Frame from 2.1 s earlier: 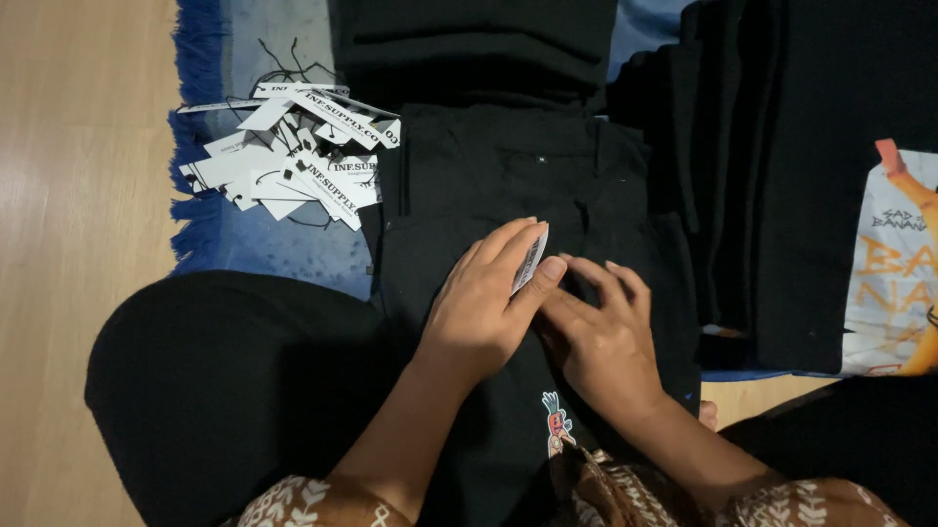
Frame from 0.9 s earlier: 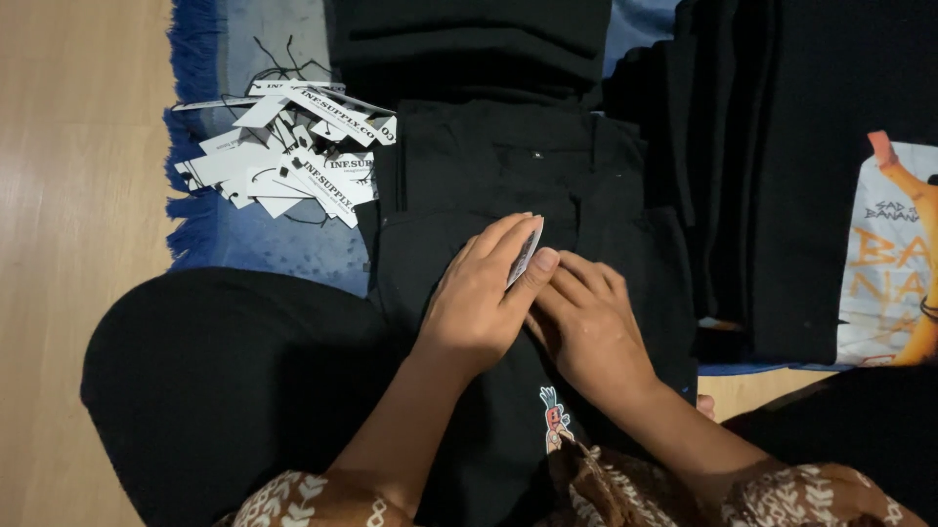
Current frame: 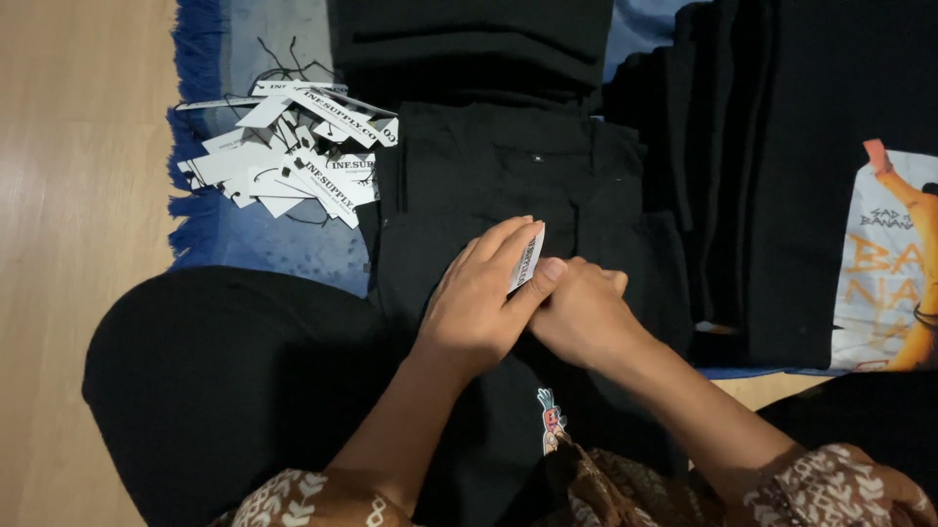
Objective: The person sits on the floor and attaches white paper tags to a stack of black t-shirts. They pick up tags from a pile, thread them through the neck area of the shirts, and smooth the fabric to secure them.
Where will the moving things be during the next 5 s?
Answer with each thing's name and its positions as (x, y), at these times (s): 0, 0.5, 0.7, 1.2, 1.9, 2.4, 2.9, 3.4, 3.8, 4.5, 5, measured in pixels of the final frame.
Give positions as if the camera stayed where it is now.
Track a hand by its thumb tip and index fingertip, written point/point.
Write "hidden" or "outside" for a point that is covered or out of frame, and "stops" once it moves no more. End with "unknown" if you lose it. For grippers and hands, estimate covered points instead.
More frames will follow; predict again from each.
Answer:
left hand: (561, 271)/(536, 231) (560, 269)/(534, 232) (561, 268)/(534, 231) (557, 264)/(533, 231) (558, 263)/(537, 231) (554, 261)/(534, 229) (555, 266)/(534, 230) (557, 267)/(533, 228) (559, 264)/(533, 225) (559, 230)/(534, 213) (562, 236)/(533, 214)
right hand: (534, 302)/(540, 312) (522, 310)/(537, 306) (521, 308)/(538, 303) (513, 299)/(545, 248) (533, 300)/(543, 277) (542, 278)/(551, 272) (535, 271)/(555, 292) (527, 294)/(544, 297) (530, 293)/(545, 294) (512, 299)/(528, 227) (522, 300)/(535, 244)

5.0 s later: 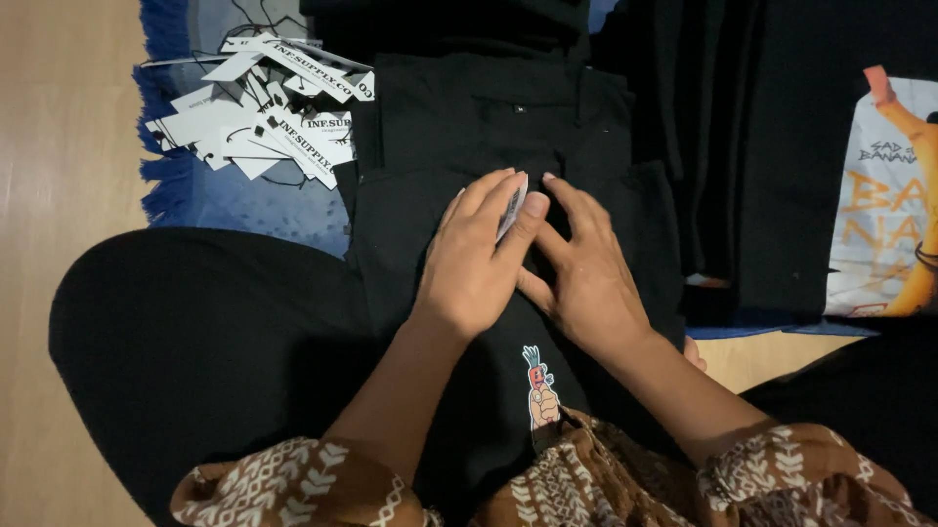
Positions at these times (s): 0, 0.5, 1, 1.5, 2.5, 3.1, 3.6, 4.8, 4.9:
black t-shirt with carrot print: (517, 337) (517, 337) (517, 337) (517, 337) (517, 337) (517, 337) (510, 330) (500, 269) (501, 272)
white paper brand tag: (511, 209) (513, 211) (512, 209) (511, 207) (519, 217) (520, 229) (489, 148) stops
left hand: (546, 199)/(519, 181) (550, 205)/(521, 185) (545, 201)/(520, 185) (544, 196)/(520, 182) (562, 229)/(525, 189) (528, 234)/(519, 183) (445, 189)/(438, 134) (401, 105)/(407, 22) (460, 132)/(456, 68)
right hand: (510, 272)/(521, 213) (522, 275)/(525, 250) (518, 247)/(540, 250) (511, 238)/(519, 233) (542, 230)/(518, 257) (601, 237)/(591, 200) (598, 222)/(590, 164) (609, 141)/(598, 72) (567, 177)/(557, 105)

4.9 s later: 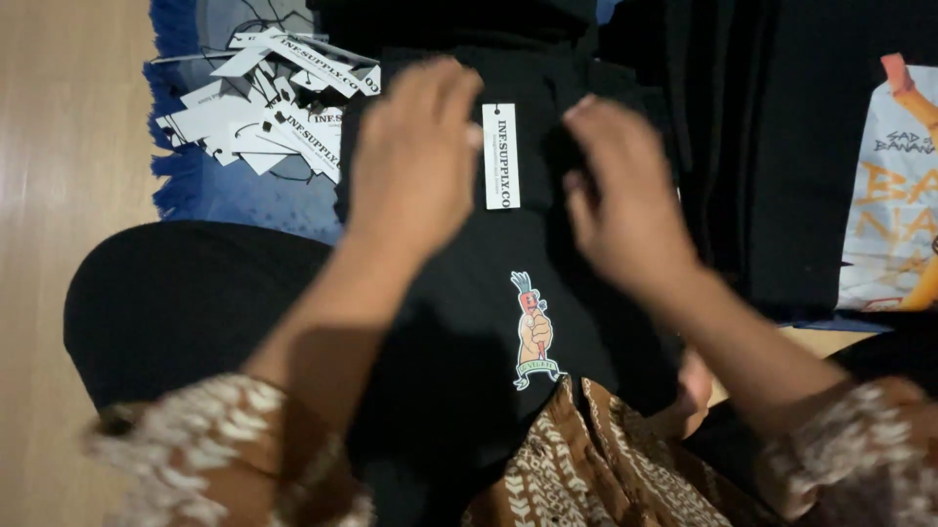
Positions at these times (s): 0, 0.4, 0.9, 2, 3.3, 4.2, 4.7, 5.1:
white paper brand tag: (501, 155) (501, 155) (493, 125) (492, 148) (510, 157) (510, 157) (502, 146) (501, 121)
left hand: (471, 140)/(469, 77) (513, 232)/(491, 139) (481, 163)/(487, 137) (497, 178)/(492, 131) (485, 197)/(409, 131) (568, 276)/(469, 203) (516, 194)/(493, 144) (496, 163)/(494, 137)
right hand: (577, 186)/(569, 114) (539, 219)/(534, 161) (553, 207)/(517, 136) (538, 214)/(511, 156) (557, 207)/(606, 144) (565, 278)/(580, 218) (561, 246)/(540, 183) (541, 239)/(518, 122)

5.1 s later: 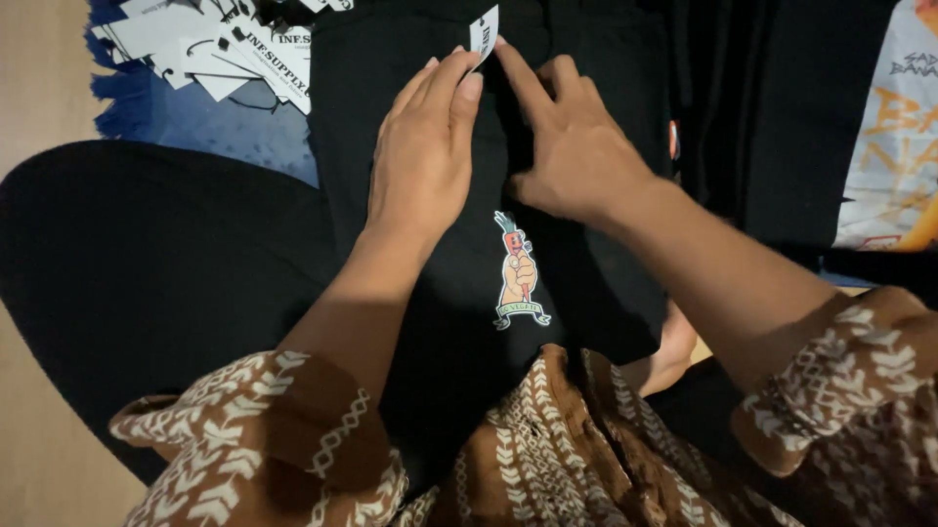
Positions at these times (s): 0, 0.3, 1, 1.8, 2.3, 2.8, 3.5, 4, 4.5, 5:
white paper brand tag: (482, 40) (482, 37) (489, 88) (485, 73) (485, 73) (485, 73) (477, 15) (485, 4) stops
left hand: (475, 88)/(475, 60) (469, 85)/(469, 56) (525, 152)/(485, 85) (482, 93)/(437, 18) (499, 114)/(438, 48) (496, 119)/(476, 33) (488, 76)/(474, 25) (450, 59)/(429, 6) (455, 77)/outside (460, 107)/(391, 51)
right hand: (529, 185)/(503, 44) (530, 185)/(491, 55) (538, 196)/(510, 117) (552, 117)/(578, 39) (563, 138)/(598, 70) (549, 153)/(508, 57) (547, 145)/(490, 68) (548, 143)/(580, 78) (562, 85)/(611, 6) (563, 149)/(609, 81)

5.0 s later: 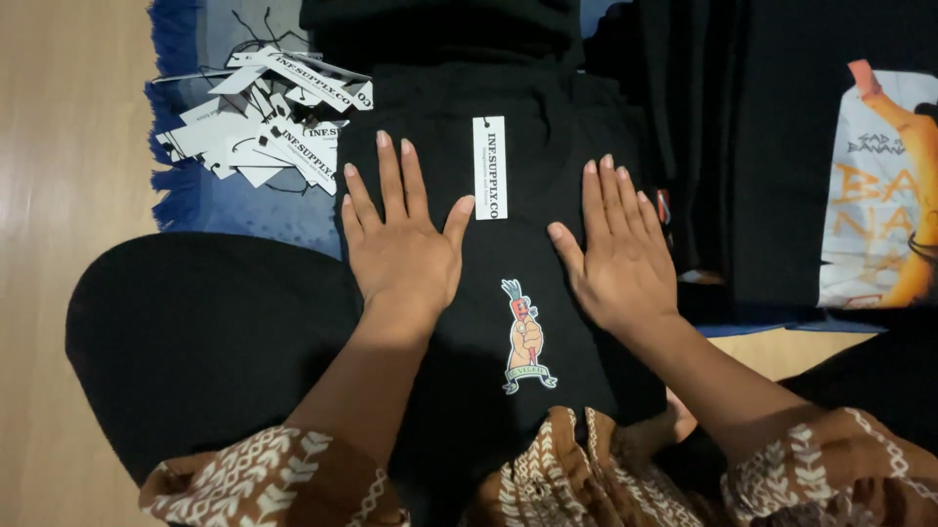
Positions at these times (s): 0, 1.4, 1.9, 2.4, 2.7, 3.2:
black t-shirt with carrot print: (500, 284) (481, 271) (486, 278) (480, 279) (461, 267) (470, 272)
left hand: (464, 195)/(407, 150) (380, 159)/(375, 152) (369, 150)/(375, 134) (351, 146)/(360, 139) (328, 140)/(334, 135) (357, 154)/(325, 165)
right hand: (554, 227)/(592, 169) (598, 170)/(593, 112) (602, 159)/(603, 114) (597, 156)/(607, 113) (584, 129)/(590, 95) (569, 165)/(614, 116)

